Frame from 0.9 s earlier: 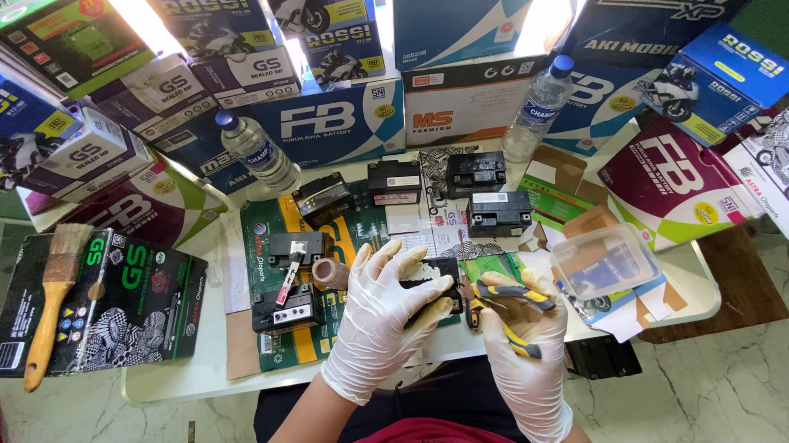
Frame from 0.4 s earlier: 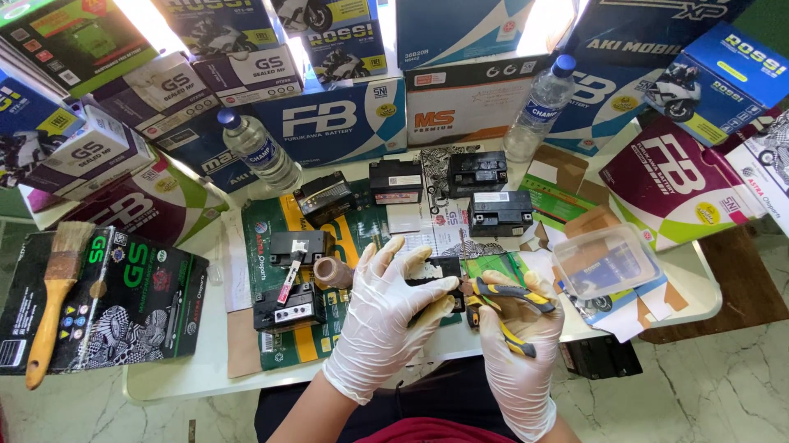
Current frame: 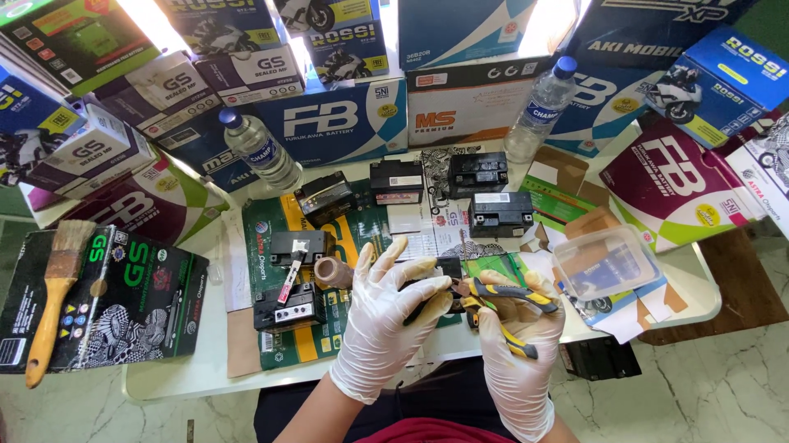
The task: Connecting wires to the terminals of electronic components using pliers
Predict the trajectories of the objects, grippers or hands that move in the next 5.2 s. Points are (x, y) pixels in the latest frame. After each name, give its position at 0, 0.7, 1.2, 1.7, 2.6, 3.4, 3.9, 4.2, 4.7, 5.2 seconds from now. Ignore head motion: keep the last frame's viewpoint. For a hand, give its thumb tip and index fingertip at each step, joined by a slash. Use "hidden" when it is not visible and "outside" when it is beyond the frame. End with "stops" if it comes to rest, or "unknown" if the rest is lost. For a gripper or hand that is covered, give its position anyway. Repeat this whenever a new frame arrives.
yellow and black pliers: (499, 308) (485, 316) (481, 303) (478, 305) (479, 305) (479, 305) (553, 312) (522, 298) (484, 296) hidden
left hand: (447, 297)/(446, 284) (402, 308)/(391, 305) (255, 324)/(248, 321) (266, 322)/(263, 318) (265, 325)/(261, 323) (265, 323)/(259, 314) (225, 323)/(213, 305) (318, 336)/(300, 307) (413, 297)/(394, 257) (403, 294)/(393, 263)
right hand: (483, 314)/(527, 282) (478, 318)/(511, 279) (471, 309)/(502, 271) (466, 310)/(499, 269) (466, 311)/(499, 270) (469, 308)/(500, 271) (560, 293)/(597, 272) (509, 298)/(518, 279) (498, 294)/(480, 274) (506, 297)/(465, 268)

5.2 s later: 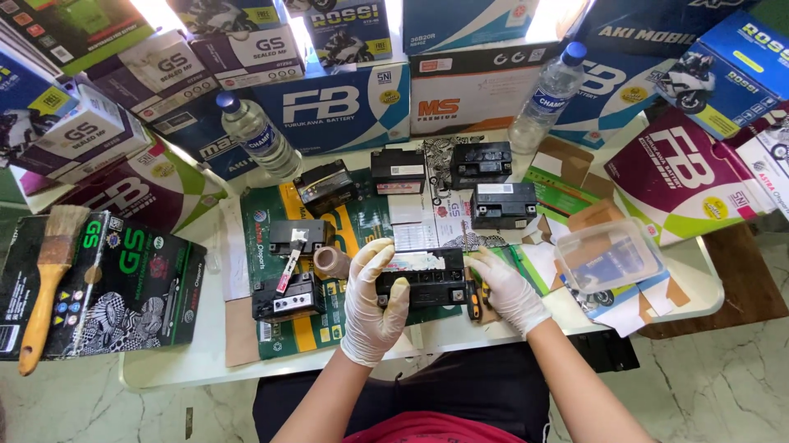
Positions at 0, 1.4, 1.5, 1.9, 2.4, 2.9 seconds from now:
clear plastic syringe: hidden (518, 286) (519, 289) (547, 295) (413, 228) (414, 229)
left hand: (400, 282)/(390, 250) (397, 283)/(393, 251) (396, 283)/(392, 251) (399, 283)/(394, 249) (401, 275)/(372, 229) (399, 273)/(392, 244)
right hand: (504, 288)/(464, 258) (531, 309)/(533, 280) (523, 307)/(529, 282) (564, 296)/(570, 275) (419, 216)/(408, 186) (423, 214)/(416, 186)

